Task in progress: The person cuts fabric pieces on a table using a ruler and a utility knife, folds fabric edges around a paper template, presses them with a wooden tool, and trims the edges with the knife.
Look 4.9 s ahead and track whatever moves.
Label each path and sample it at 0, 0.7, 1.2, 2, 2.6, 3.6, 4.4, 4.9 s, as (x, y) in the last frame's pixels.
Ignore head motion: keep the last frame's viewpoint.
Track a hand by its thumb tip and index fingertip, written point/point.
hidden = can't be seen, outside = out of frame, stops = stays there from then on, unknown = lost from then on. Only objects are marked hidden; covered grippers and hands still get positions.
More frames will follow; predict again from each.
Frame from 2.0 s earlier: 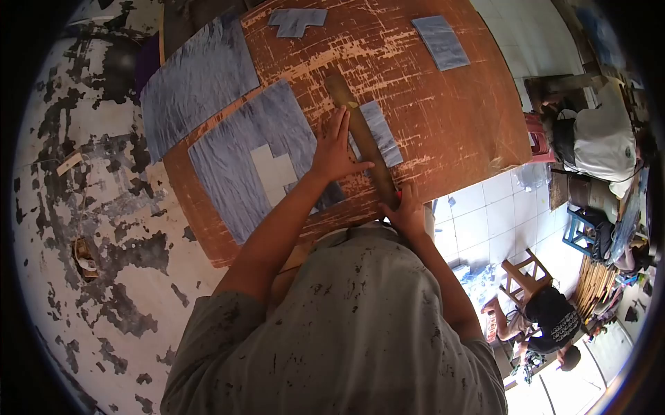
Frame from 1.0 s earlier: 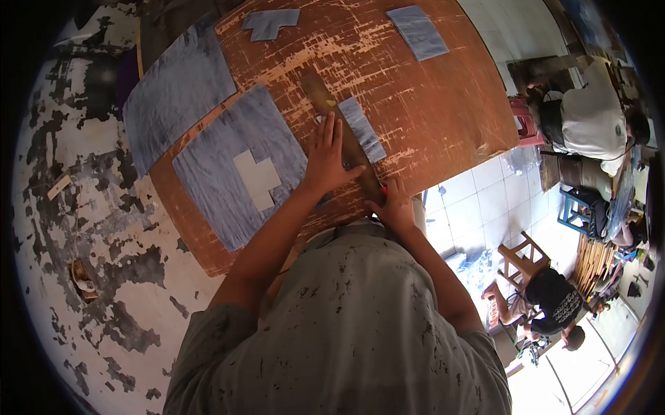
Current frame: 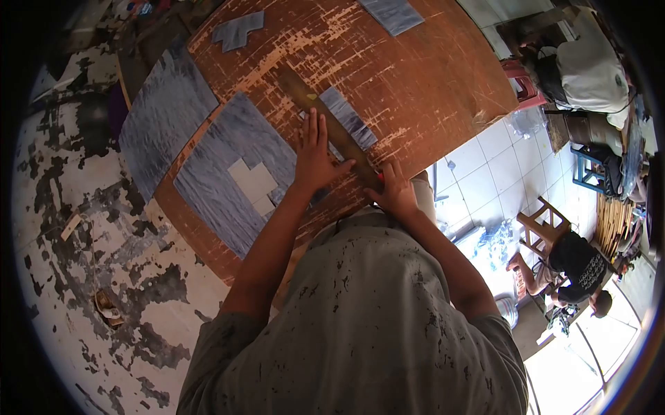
red utility knife: (380, 176) (380, 177) (383, 173) (377, 159) hidden (360, 154) hidden hidden
right hand: (368, 191)/(382, 170) (367, 191)/(381, 170) (369, 184)/(383, 168) (370, 170)/(378, 158) (363, 160)/(370, 159) (361, 155)/(367, 156) (364, 173)/(368, 164) (362, 167)/(369, 162)

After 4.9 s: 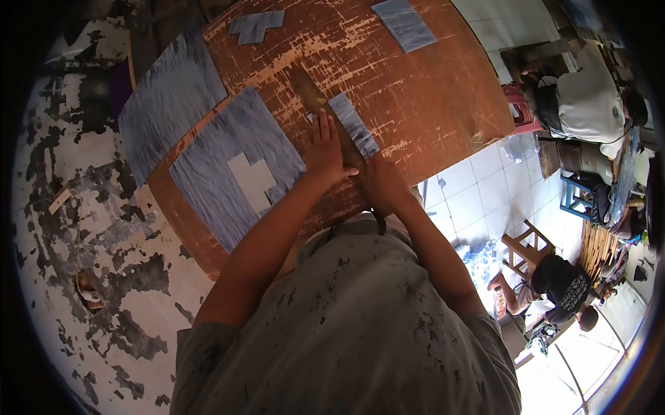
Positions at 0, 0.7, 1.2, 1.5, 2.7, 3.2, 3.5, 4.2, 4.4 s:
red utility knife: hidden hidden hidden (364, 158) hidden (364, 159) (365, 160) (372, 170) (375, 173)
right hand: (363, 174)/(370, 169) (363, 167)/(367, 164) (362, 184)/(375, 187) (364, 162)/(369, 165) (366, 188)/(372, 186) (364, 161)/(370, 163) (364, 162)/(369, 164) (363, 189)/(369, 181) (366, 185)/(371, 180)

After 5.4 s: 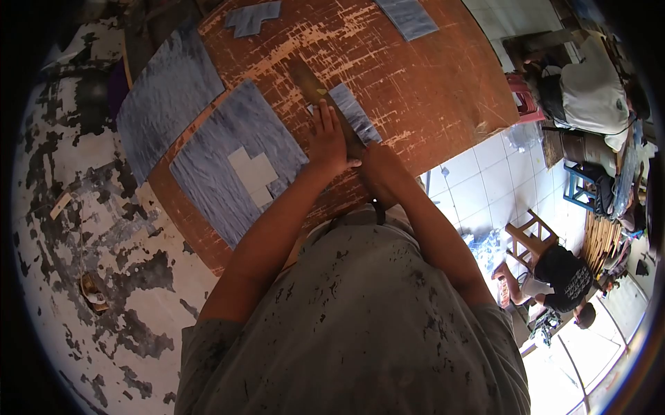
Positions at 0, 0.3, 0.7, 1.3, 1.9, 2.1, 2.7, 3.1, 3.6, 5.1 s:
red utility knife: hidden hidden hidden (367, 151) (375, 146) (378, 144) (386, 139) (387, 132) (367, 147) (368, 147)
right hand: (360, 155)/(366, 153) (367, 169)/(370, 161) (373, 180)/(377, 174) (367, 151)/(371, 153) (365, 164)/(371, 164) (369, 179)/(377, 176) (376, 144)/(385, 134) (378, 138)/(389, 131) (367, 149)/(373, 148) (369, 147)/(374, 148)

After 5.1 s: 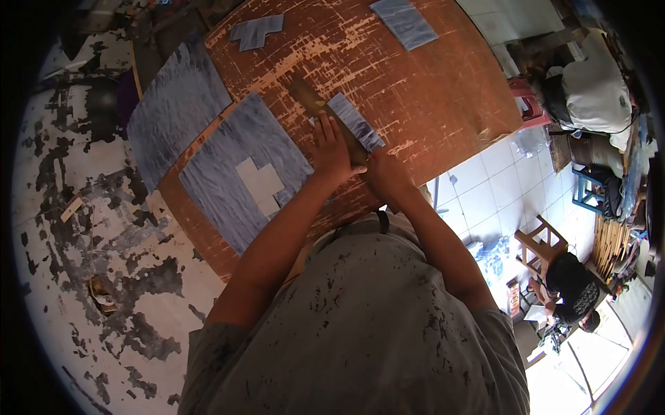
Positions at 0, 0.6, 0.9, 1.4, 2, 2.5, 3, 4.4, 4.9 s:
red utility knife: (371, 157) hidden hidden hidden (371, 158) (372, 157) hidden (385, 138) (373, 147)
right hand: (372, 157)/(377, 158) (367, 161)/(376, 158) (368, 167)/(377, 160) (370, 172)/(384, 178) (371, 158)/(376, 161) (370, 158)/(377, 160) (367, 169)/(371, 164) (367, 152)/(378, 141) (357, 159)/(370, 145)

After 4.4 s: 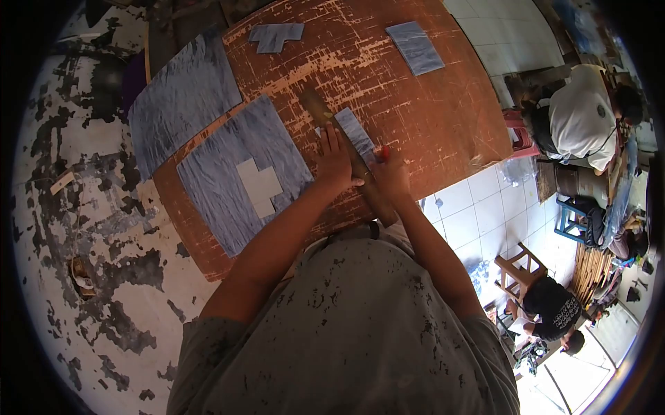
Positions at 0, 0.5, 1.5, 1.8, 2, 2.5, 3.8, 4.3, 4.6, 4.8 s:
long brown ruler: (349, 153) (348, 151) (348, 155) (332, 152) (328, 153) (324, 146) stops
red utility knife: (386, 155) (373, 162) (440, 171) (422, 150) (418, 137) (432, 134) stops
small square blue fabric piece: hidden (366, 165) (399, 169) (399, 169) (399, 169) (398, 171) (500, 213) hidden hidden hidden
left hand: (361, 185)/(335, 132) (358, 183)/(334, 130) (355, 186)/(334, 132) (337, 180)/(320, 130) (326, 175)/(310, 134) (318, 198)/(289, 177) (315, 204)/(285, 201) stops
right hand: (368, 165)/(378, 157) (358, 171)/(371, 160) (426, 172)/(433, 163) (423, 157)/(429, 144) (417, 144)/(420, 127) (398, 174)/(398, 157) (504, 213)/(501, 215) (637, 180)/(636, 176) (531, 178)/(530, 172) (462, 215)/(455, 212)

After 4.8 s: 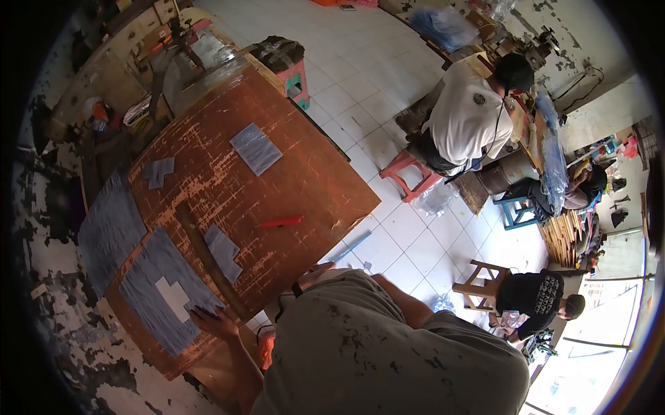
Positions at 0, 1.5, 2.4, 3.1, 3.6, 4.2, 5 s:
notched blue marbled fabric piece: (222, 251) (220, 250) (218, 267) (183, 306) (181, 307) (206, 336) (280, 294)
left hand: (214, 305)/(191, 306) (234, 295)/(210, 283) (226, 296)/(211, 280) (148, 311)/(160, 310) (153, 325)/(152, 308) (183, 353)/(175, 339) (181, 325)/(174, 319)
right hand: (367, 275)/(360, 274) (231, 261)/(232, 238) (230, 285)/(229, 268) (210, 302)/(205, 289) (206, 300)/(204, 287) (217, 319)/(215, 311) (298, 291)/(300, 286)

